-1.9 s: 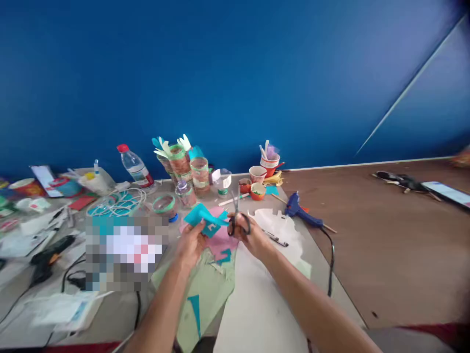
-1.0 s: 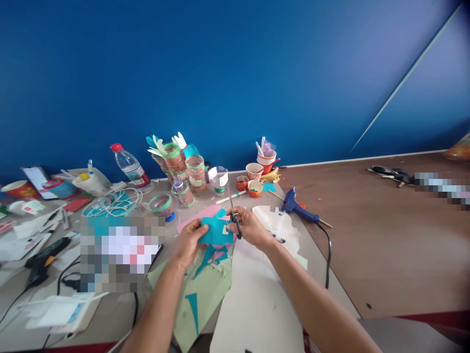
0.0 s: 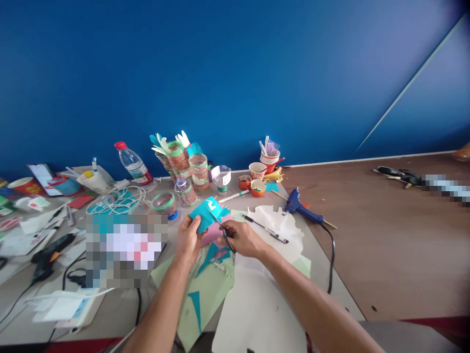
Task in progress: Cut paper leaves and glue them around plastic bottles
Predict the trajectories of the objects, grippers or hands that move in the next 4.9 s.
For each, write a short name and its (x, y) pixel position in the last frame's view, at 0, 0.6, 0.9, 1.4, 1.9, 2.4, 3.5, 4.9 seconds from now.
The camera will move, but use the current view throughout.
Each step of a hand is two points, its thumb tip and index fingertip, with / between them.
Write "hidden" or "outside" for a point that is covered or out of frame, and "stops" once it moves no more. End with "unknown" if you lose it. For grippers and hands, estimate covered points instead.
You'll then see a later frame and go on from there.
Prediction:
black-handled scissors: (223, 229) (224, 229) (223, 229) (226, 225) (234, 216) (238, 212) (238, 214) (225, 230)
teal paper piece: (206, 213) (207, 212) (207, 213) (207, 217) (213, 220) (220, 227) (217, 221) (207, 216)
left hand: (203, 214)/(201, 217) (201, 214)/(200, 216) (204, 216)/(201, 218) (206, 217)/(204, 218) (213, 219)/(211, 220) (215, 226)/(219, 227) (222, 228)/(221, 230) (213, 221)/(210, 221)
right hand: (218, 240)/(219, 234) (218, 238)/(224, 239) (219, 238)/(223, 236) (221, 234)/(228, 236) (224, 225)/(227, 214) (229, 222)/(232, 212) (228, 221)/(233, 212) (222, 236)/(222, 226)

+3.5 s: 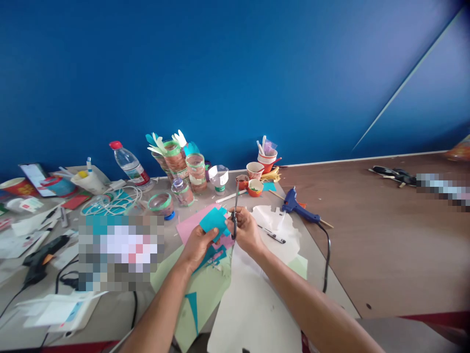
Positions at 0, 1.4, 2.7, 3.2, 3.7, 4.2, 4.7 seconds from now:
black-handled scissors: (235, 214) (223, 230) (218, 231) (216, 233) (217, 234) stops
teal paper piece: (214, 222) (204, 217) (201, 216) stops
left hand: (220, 228)/(218, 231) (210, 222)/(208, 221) stops
right hand: (225, 222)/(230, 212) (219, 236)/(219, 226) (217, 242)/(217, 233) (216, 244)/(215, 234) (215, 246)/(215, 236) (214, 245)/(214, 236) (212, 242)/(217, 237)

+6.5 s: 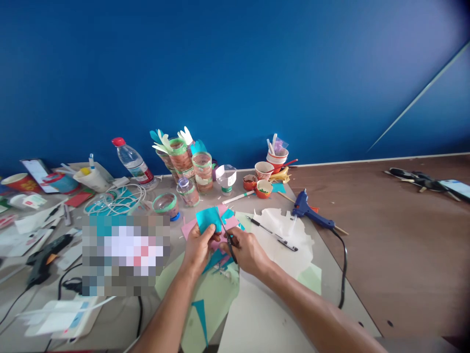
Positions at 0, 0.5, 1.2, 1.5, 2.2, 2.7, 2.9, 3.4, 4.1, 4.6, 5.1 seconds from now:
black-handled scissors: (228, 237) (230, 237) (227, 243) (226, 248) stops
teal paper piece: (209, 219) (205, 216) (197, 214) (198, 216) (198, 218) (199, 217) (199, 218) (200, 217) (204, 218) stops
left hand: (216, 225)/(213, 227) (209, 222)/(204, 222) (188, 217)/(184, 217) (186, 216)/(184, 218) (188, 216)/(187, 217) (188, 216)/(187, 217) (188, 216)/(187, 218) (189, 216)/(189, 217) (192, 216)/(192, 217) stops
right hand: (223, 245)/(226, 243) (225, 243)/(230, 244) (224, 254)/(230, 254) (226, 260)/(227, 256) (225, 262)/(227, 258) stops

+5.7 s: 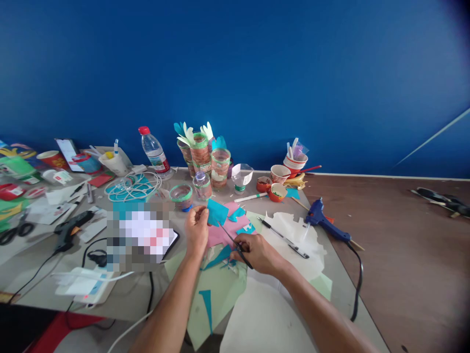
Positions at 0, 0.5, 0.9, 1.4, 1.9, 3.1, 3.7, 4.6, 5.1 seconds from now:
black-handled scissors: (235, 243) (236, 243) (236, 241) (237, 242) (237, 242) (242, 236) stops
teal paper piece: (217, 212) (217, 211) (219, 212) (220, 212) (226, 215) (232, 216) stops
left hand: (207, 208)/(205, 209) (208, 208)/(205, 208) (210, 209)/(208, 209) (211, 209)/(209, 209) (217, 211)/(214, 211) (230, 219)/(228, 220) (229, 219)/(226, 219) (235, 224)/(234, 220) (237, 226)/(236, 223)
right hand: (232, 255)/(238, 254) (233, 254)/(239, 253) (234, 253)/(239, 252) (233, 253)/(237, 250) (234, 251)/(238, 250) (234, 243)/(236, 243) (235, 244)/(235, 244) (235, 239)/(236, 241) (234, 239)/(238, 242)

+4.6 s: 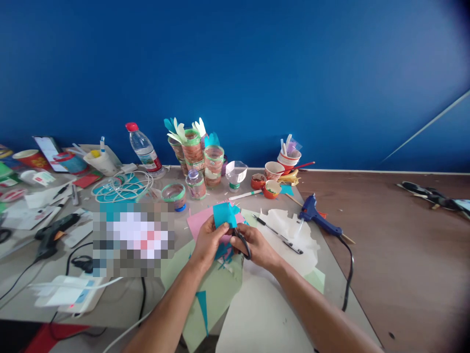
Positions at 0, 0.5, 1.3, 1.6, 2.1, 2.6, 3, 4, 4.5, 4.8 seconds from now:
black-handled scissors: (236, 232) (235, 232) (235, 232) (235, 231) (236, 232) (236, 232) (234, 234) (240, 230) (243, 226) (250, 217)
teal paper piece: (224, 215) (223, 217) (224, 214) (222, 212) (225, 213) (220, 211) (218, 213) (219, 211) (214, 210) (212, 209)
left hand: (229, 223)/(228, 219) (231, 225)/(231, 222) (229, 222)/(229, 220) (222, 219)/(219, 223) (226, 221)/(225, 221) (218, 216)/(217, 221) (216, 214)/(214, 220) (217, 215)/(214, 220) (211, 213)/(209, 219) (211, 212)/(209, 218)
right hand: (229, 239)/(230, 240) (228, 239)/(233, 242) (229, 236)/(231, 239) (229, 235)/(233, 238) (228, 236)/(231, 237) (226, 237)/(230, 239) (226, 242)/(229, 237) (237, 231)/(230, 233) (248, 226)/(235, 231) (254, 214)/(242, 219)

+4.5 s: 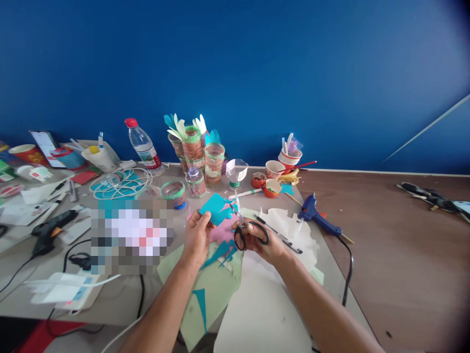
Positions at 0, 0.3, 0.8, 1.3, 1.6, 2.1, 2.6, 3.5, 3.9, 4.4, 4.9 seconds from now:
black-handled scissors: (243, 225) (251, 215) (242, 224) (233, 235) (234, 234) (234, 235) (234, 235) (246, 222) (263, 210) stops
teal paper piece: (214, 208) (212, 207) (212, 207) (203, 204) (208, 208) (210, 206) (211, 207) (218, 207) (228, 214) (236, 223) (235, 218)
long teal paper offcut: (217, 255) (217, 255) (217, 255) (217, 255) (217, 255) (217, 255) (217, 255) (217, 255) (233, 248) (241, 258) (244, 258)
left hand: (211, 211)/(208, 217) (211, 211)/(209, 216) (211, 213)/(211, 212) (204, 209)/(204, 211) (210, 214)/(210, 216) (211, 212)/(209, 217) (213, 213)/(211, 217) (215, 212)/(217, 217) (223, 218)/(223, 223) (228, 223)/(227, 225) (238, 228)/(236, 227)
right hand: (248, 225)/(235, 229) (255, 213)/(242, 218) (243, 225)/(232, 231) (226, 248)/(227, 242) (230, 247)/(231, 236) (231, 248)/(231, 234) (233, 247)/(232, 235) (238, 231)/(239, 225) (251, 218)/(254, 204) (248, 222)/(251, 211) (249, 219)/(254, 212)

